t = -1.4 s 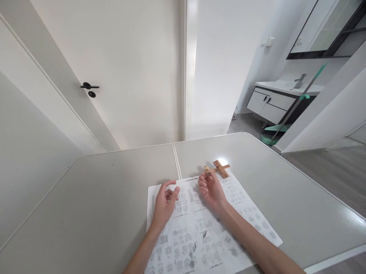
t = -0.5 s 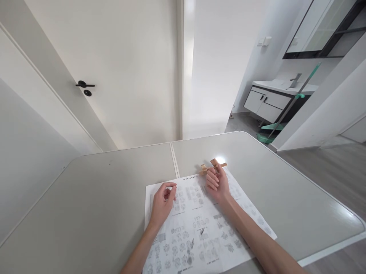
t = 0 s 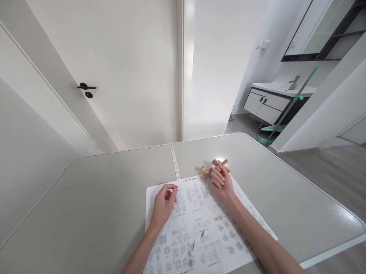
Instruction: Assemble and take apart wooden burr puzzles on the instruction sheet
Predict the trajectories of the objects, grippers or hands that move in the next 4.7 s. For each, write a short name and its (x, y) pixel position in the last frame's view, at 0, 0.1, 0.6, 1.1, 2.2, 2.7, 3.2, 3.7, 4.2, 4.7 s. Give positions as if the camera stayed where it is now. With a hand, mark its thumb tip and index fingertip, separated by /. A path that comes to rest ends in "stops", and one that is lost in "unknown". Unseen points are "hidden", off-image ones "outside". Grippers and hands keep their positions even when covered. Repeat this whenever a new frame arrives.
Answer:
dark wooden flat-slat burr puzzle: (220, 164) (222, 163) (182, 189) (177, 193) (181, 193) (184, 181) (181, 186) (180, 191) (177, 198) (178, 194)
left hand: (177, 189)/(178, 191) (177, 189)/(178, 191) (178, 200)/(184, 182) (183, 201)/(176, 180) (186, 204)/(185, 194) (167, 185)/(170, 186) (163, 186)/(163, 190) (162, 185)/(162, 184) (187, 213)/(179, 184) (181, 210)/(176, 184)
right hand: (219, 164)/(223, 173) (219, 163)/(220, 173) (184, 200)/(202, 217) (183, 199)/(180, 200) (191, 182)/(196, 196) (195, 176)/(199, 189) (193, 180)/(198, 193) (191, 183)/(197, 196) (187, 187)/(195, 201) (189, 184)/(198, 195)

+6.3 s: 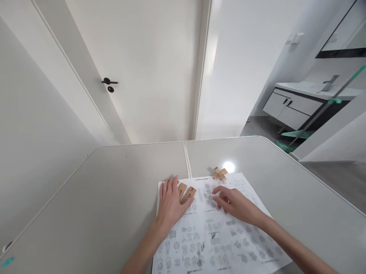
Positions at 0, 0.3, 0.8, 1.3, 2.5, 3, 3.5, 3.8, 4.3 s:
light wooden block burr puzzle: (220, 174) (220, 174) (220, 169) (199, 199) (205, 209) (206, 209) (190, 191) (193, 200) (206, 208)
left hand: (192, 198)/(180, 178) (179, 197)/(174, 179) (199, 200)/(203, 199) (197, 197)/(204, 195) (218, 233)/(210, 199) (219, 229)/(208, 196) (198, 201)/(190, 181) (201, 213)/(195, 189) (211, 224)/(202, 196)
right hand: (214, 198)/(213, 199) (240, 197)/(237, 198) (218, 173)/(223, 169) (203, 213)/(196, 193) (208, 214)/(205, 214) (208, 213)/(206, 206) (208, 203)/(207, 205) (205, 211)/(211, 210) (219, 215)/(217, 227)

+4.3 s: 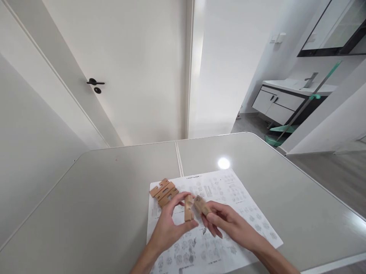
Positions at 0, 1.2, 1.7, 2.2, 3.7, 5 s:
dark wooden flat-slat burr puzzle: (164, 193) (164, 193) (164, 193) (164, 193) (164, 182) (170, 180)
light wooden block burr puzzle: (194, 207) (188, 215) (179, 214) (174, 199) stops
left hand: (198, 223)/(191, 196) (195, 231)/(196, 207) (181, 216)/(183, 193) (156, 192)/(154, 184) (165, 195)/(161, 184) (159, 188)/(162, 182)
right hand: (205, 214)/(204, 225) (209, 215)/(205, 218) (209, 215)/(207, 220) (201, 214)/(198, 214) (203, 185)/(201, 185) (202, 187)/(201, 186)

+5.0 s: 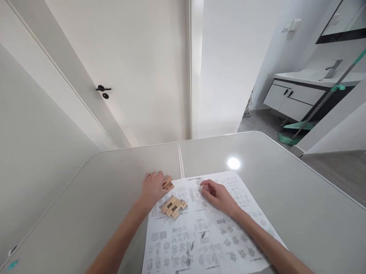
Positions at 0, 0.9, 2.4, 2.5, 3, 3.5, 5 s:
dark wooden flat-slat burr puzzle: (167, 183) (215, 181) (201, 184) (202, 184) (200, 182) (201, 182) (195, 180)
left hand: (161, 189)/(164, 183) (211, 181)/(210, 175) (198, 189)/(198, 178) (199, 190)/(199, 178) (193, 189)/(196, 176) (193, 189)/(195, 176) (188, 183)/(188, 177)
right hand: (203, 189)/(201, 188) (211, 176)/(205, 183) (205, 187)/(211, 192) (205, 187)/(211, 192) (205, 186)/(208, 193) (204, 187)/(210, 196) (206, 188)/(210, 190)

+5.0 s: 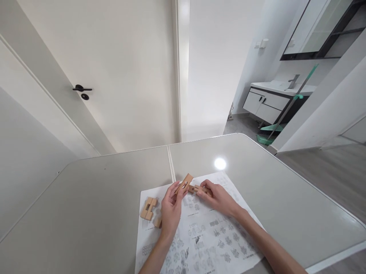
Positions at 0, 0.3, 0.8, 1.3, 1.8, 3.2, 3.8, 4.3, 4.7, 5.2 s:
dark wooden flat-slat burr puzzle: (188, 185) (189, 186) (190, 186) (188, 188) (190, 187) (192, 193) (186, 191) (190, 193) (190, 196) (192, 199)
left hand: (181, 188)/(180, 182) (187, 193)/(185, 184) (186, 195)/(187, 183) (183, 194)/(185, 183) (187, 197)/(190, 190) (186, 192)/(190, 194) (182, 188)/(187, 192) (182, 189)/(189, 194) (185, 190)/(189, 198) (186, 191)/(189, 200)
right hand: (199, 192)/(203, 193) (198, 188)/(198, 193) (198, 184)/(195, 190) (197, 187)/(193, 194) (196, 187)/(194, 195) (197, 194)/(198, 205) (199, 193)/(200, 191) (207, 187)/(202, 187) (205, 191)/(200, 190) (205, 191)/(200, 191)

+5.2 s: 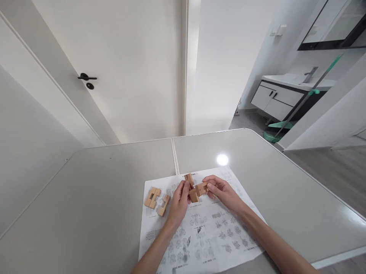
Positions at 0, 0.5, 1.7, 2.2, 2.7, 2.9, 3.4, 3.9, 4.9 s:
dark wooden flat-slat burr puzzle: (194, 190) (196, 193) (193, 198) (195, 199) (194, 199) (194, 199) (196, 199) (197, 199) (220, 168)
left hand: (189, 182)/(192, 191) (189, 183)/(193, 180) (189, 184)/(195, 183) (191, 183)/(196, 183) (190, 183)/(194, 184) (190, 183)/(194, 184) (192, 183)/(196, 184) (192, 184)/(198, 181) (192, 186)/(197, 186)
right hand: (208, 184)/(203, 184) (204, 186)/(200, 188) (201, 193)/(200, 195) (201, 193)/(200, 194) (202, 193)/(200, 194) (202, 193)/(201, 194) (202, 194)/(201, 196) (200, 194)/(197, 192) (225, 167)/(230, 172)

